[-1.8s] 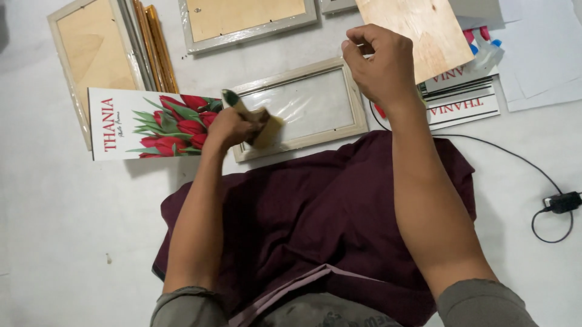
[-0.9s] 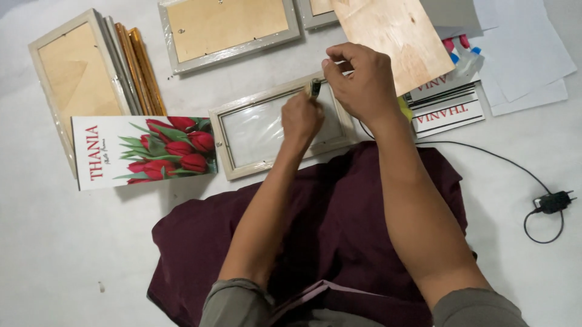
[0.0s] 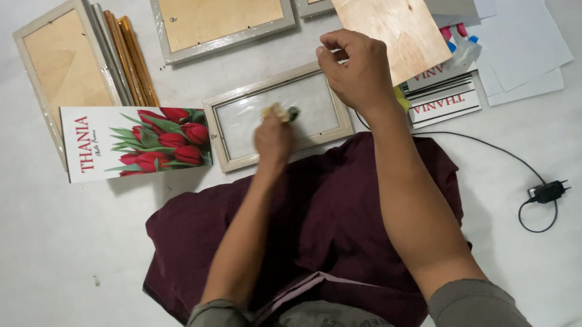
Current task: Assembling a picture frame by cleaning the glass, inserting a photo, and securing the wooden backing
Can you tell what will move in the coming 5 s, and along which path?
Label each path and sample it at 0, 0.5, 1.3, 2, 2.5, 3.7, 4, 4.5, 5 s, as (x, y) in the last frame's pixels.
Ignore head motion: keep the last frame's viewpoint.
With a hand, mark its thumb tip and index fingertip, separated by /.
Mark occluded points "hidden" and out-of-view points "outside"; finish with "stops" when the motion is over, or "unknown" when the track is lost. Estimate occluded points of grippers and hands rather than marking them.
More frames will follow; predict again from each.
wide paintbrush with green-tipped handle: (280, 114) (258, 125) (248, 78) (237, 67) (254, 73) stops
THANIA red tulip photo card: (136, 143) (136, 143) (136, 143) (136, 143) (136, 143) (136, 143) (136, 143) (136, 143) (148, 150)
left hand: (281, 118)/(276, 106) (262, 115)/(262, 123) (257, 74)/(255, 81) (243, 78)/(246, 75) (256, 65)/(243, 68) outside outside (138, 153)/(87, 174) (119, 163)/(107, 170)
right hand: (322, 52)/(321, 42) (323, 52)/(322, 41) (325, 51)/(326, 41) (319, 58)/(321, 50) (317, 62)/(317, 61) (280, 97)/(280, 112) (269, 104)/(278, 112) (298, 117)/(306, 116) (294, 107)/(302, 105)

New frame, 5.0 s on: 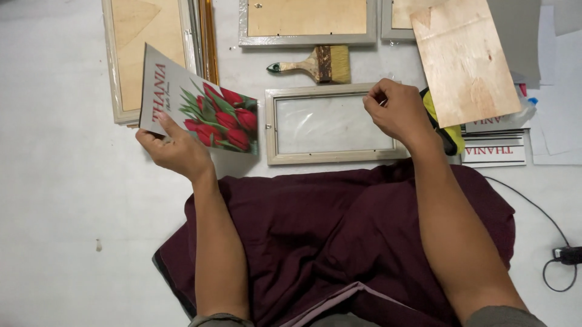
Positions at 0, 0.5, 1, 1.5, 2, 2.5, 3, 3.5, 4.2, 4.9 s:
THANIA red tulip photo card: (200, 107) (341, 72) (357, 63) (336, 111) (339, 118) stops
clear plastic sheet: hidden (193, 131) (193, 131) (193, 131) (193, 131) (193, 131) (193, 131) (191, 120) (219, 117) (329, 122)
left hand: (163, 112)/(145, 116) (359, 101)/(362, 110) (292, 79)/(276, 62) (281, 112)/(280, 113) (287, 126)/(278, 121) (288, 131)/(262, 110) (251, 100)/(212, 91) (213, 122)/(171, 123) (226, 127)/(220, 135) (369, 140)/(371, 131)
right hand: (369, 102)/(373, 103) (394, 90)/(381, 103) (423, 82)/(411, 66) (404, 119)/(401, 112) (394, 120)/(405, 100) (384, 135)/(391, 118) (377, 133)/(384, 115) (366, 141)/(372, 117) (360, 133)/(371, 110) (367, 122)/(381, 108)

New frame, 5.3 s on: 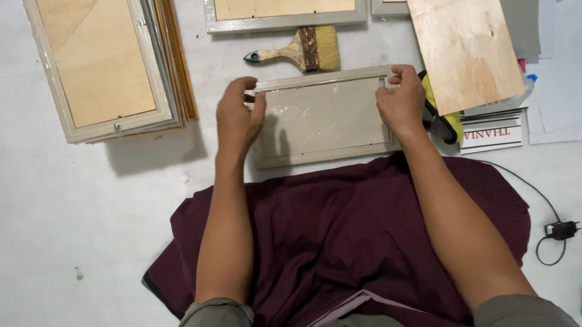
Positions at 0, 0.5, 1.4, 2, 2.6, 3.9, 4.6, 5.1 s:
plywood backing board: (465, 45) (465, 45) (465, 45) (465, 45) (469, 31) (368, 40) (226, 72) (190, 75)
left hand: (261, 93)/(254, 81) (259, 121)/(235, 103) (259, 125)/(253, 125) (269, 130)/(251, 121) (267, 126)/(252, 114) (219, 67)/(226, 57) (160, 75)/(169, 73) (133, 80)/(147, 78)
right hand: (386, 91)/(393, 72) (382, 114)/(392, 94) (352, 137)/(355, 105) (350, 140)/(356, 101) (445, 81)/(521, 51) (462, 53)/(466, 44) (383, 152)/(379, 140) (312, 161)/(311, 145)

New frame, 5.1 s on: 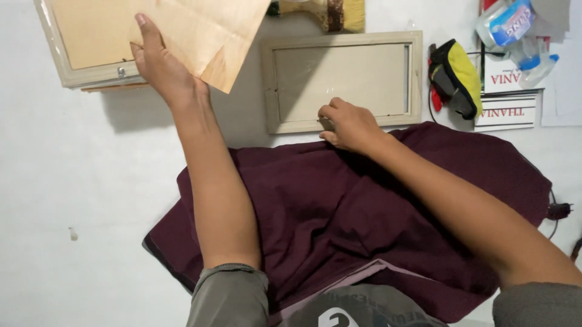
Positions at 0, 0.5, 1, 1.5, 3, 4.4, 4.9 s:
plywood backing board: (214, 18) (210, 25) (207, 21) (235, 23) (349, 80) (349, 82) (338, 81)
left hand: (140, 20)/(154, 21) (139, 23)/(143, 15) (138, 19)/(145, 13) (154, 12)/(169, 22) (292, 53)/(281, 57) (277, 57)/(273, 55) (263, 48)/(263, 48)
right hand: (322, 135)/(322, 118) (322, 129)/(325, 122) (281, 116)/(287, 89) (286, 118)/(284, 89) (440, 67)/(435, 52) (418, 98)/(403, 78) (429, 97)/(404, 76)

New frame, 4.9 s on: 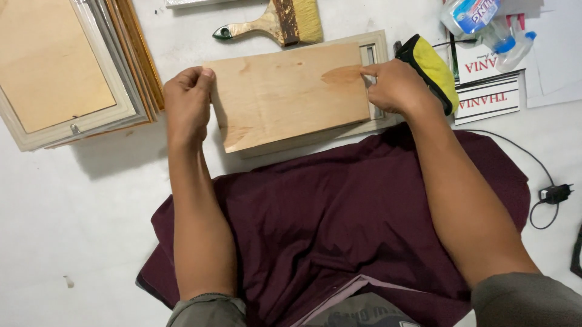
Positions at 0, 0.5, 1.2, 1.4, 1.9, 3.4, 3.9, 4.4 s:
plywood backing board: (289, 96) (285, 98) (278, 97) (281, 97) (294, 97) (312, 89) (313, 89) (307, 81)
left hand: (208, 72)/(211, 70) (205, 74)/(212, 76) (198, 71)/(204, 72) (202, 76)/(206, 78) (221, 91)/(213, 94) (239, 98)/(238, 88) (236, 103)/(240, 92) (216, 100)/(214, 87)
right hand: (389, 97)/(364, 76) (377, 99)/(359, 84) (366, 111)/(369, 113) (373, 105)/(372, 109) (367, 93)/(397, 70) (384, 88)/(401, 65) (384, 88)/(402, 62) (347, 88)/(369, 52)

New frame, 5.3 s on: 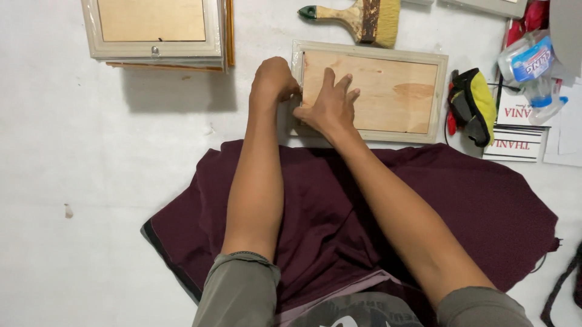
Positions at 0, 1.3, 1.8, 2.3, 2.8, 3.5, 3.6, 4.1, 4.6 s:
right hand: (298, 114)/(330, 69) (302, 115)/(331, 67) (303, 114)/(325, 71) (316, 115)/(321, 75) (378, 111)/(378, 105) (419, 131)/(432, 98) (418, 132)/(433, 99) (413, 130)/(434, 97) (413, 129)/(433, 97)

